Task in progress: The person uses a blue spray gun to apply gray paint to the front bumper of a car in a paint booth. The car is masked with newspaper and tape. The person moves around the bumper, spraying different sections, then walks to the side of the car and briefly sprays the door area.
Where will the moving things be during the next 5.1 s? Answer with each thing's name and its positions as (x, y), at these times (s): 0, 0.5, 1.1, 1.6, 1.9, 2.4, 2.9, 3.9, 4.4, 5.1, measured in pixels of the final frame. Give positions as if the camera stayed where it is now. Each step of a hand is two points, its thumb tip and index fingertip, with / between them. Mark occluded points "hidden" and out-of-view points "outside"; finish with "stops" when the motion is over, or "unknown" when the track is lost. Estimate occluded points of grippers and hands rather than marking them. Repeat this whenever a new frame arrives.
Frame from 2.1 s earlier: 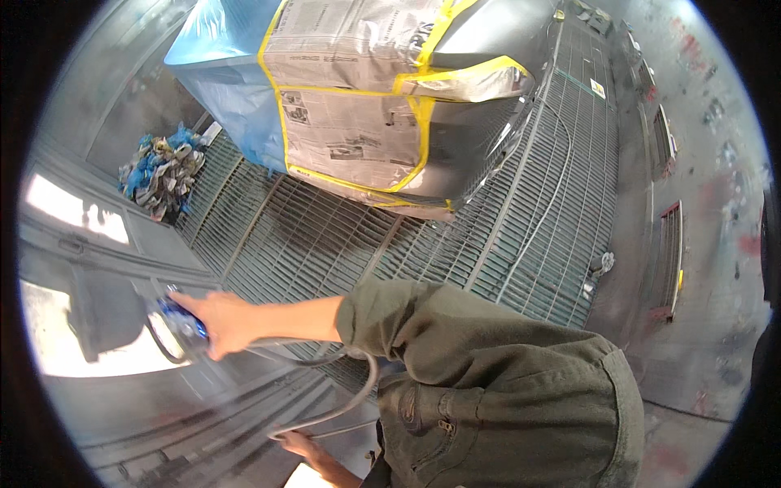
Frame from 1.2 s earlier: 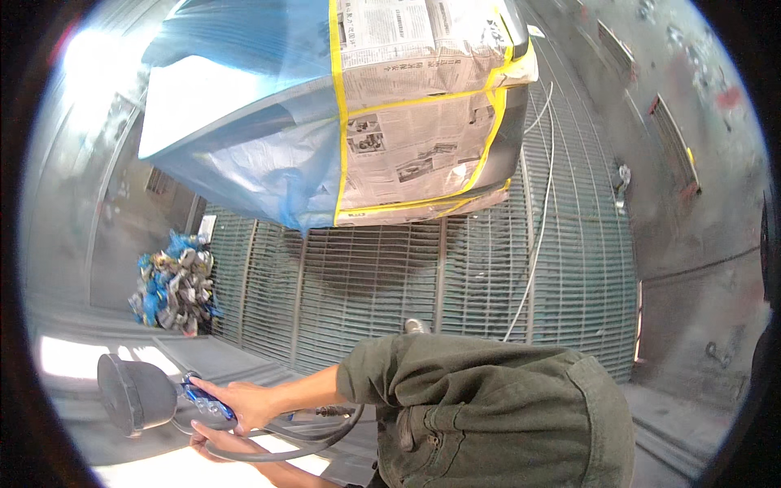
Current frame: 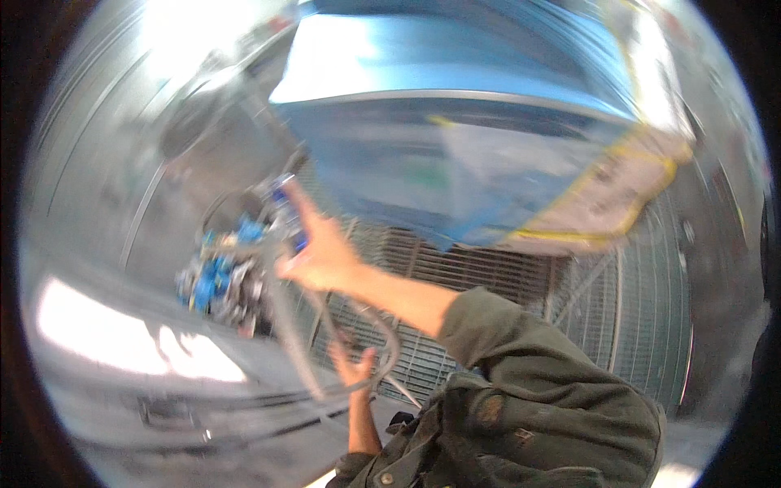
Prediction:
blue spray gun with gray paint cup: (271, 195) (216, 158) (211, 224) (228, 184) (237, 118) (261, 103) (267, 112) (294, 66) (304, 21) (336, 24)
long gray air hose: (323, 342) (298, 236) (221, 258) (228, 221) (244, 172) (243, 134) (260, 120) (284, 77) (313, 51) (343, 48)
left hand: (370, 349)/(347, 340) (371, 379)/(380, 387) (226, 251)/(228, 250) (237, 242)/(239, 237) (243, 298)/(244, 302) (224, 171)/(226, 172) (263, 126)/(266, 125) (287, 90)/(288, 89) (286, 132)/(286, 134) (303, 114)/(303, 118)
right hand: (284, 269)/(294, 184) (214, 198)/(216, 159) (215, 244)/(217, 216) (227, 202)/(231, 177) (233, 137)/(242, 117) (255, 120)/(265, 105) (257, 123)/(271, 114) (286, 76)/(298, 66) (300, 32)/(305, 26) (328, 36)/(337, 29)

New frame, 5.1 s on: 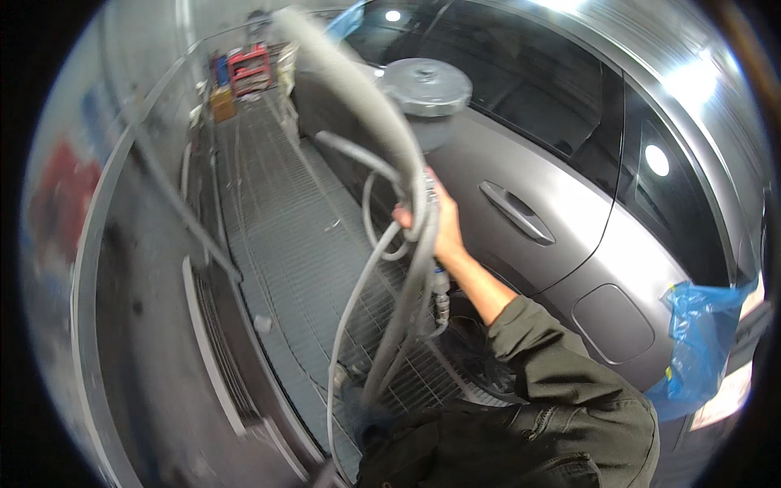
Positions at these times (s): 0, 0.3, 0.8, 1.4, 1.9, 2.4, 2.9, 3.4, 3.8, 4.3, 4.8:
blue spray gun with gray paint cup: (425, 152) (357, 140) (296, 110) (268, 115) (285, 120) (279, 146) (267, 137) (285, 74) (285, 54) (298, 79) (317, 198)
long gray air hose: (397, 238) (329, 194) (266, 191) (248, 139) (248, 167) (250, 158) (245, 147) (239, 132) (234, 123) (289, 242) (289, 242)
left hand: (338, 445)/(335, 446) (287, 372)/(287, 375) (218, 247)/(224, 254) (215, 115)/(207, 116) (202, 176)/(203, 170) (223, 168)/(224, 174) (251, 168)/(256, 175) (249, 149)/(258, 143) (246, 133)/(253, 134) (259, 170)/(262, 174) (274, 205)/(276, 208)
right hand: (396, 213)/(421, 171) (334, 174)/(368, 134) (287, 139)/(305, 111) (261, 133)/(277, 119) (272, 130)/(293, 124) (267, 157)/(285, 147) (257, 139)/(264, 141) (279, 83)/(273, 90) (279, 63)/(271, 73) (283, 90)/(280, 101) (302, 198)/(323, 199)

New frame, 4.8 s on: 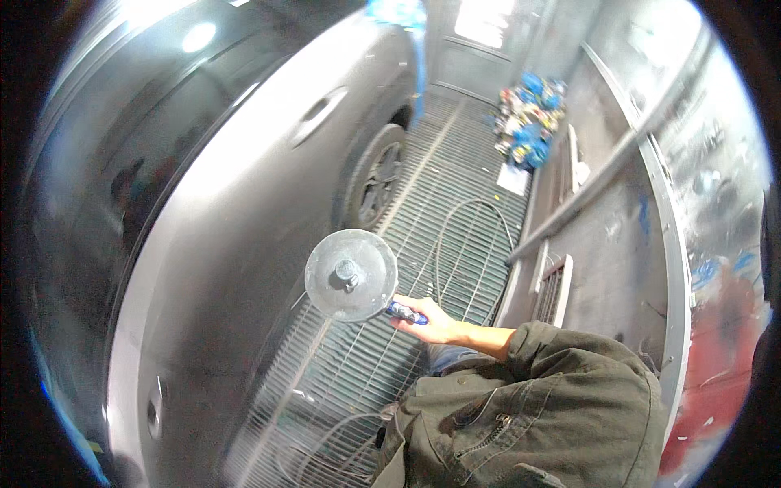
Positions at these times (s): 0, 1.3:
blue spray gun with gray paint cup: (384, 303) (540, 131)
left hand: (347, 451)/(346, 450) (426, 139)/(425, 144)
right hand: (393, 324)/(381, 294) (532, 133)/(530, 134)

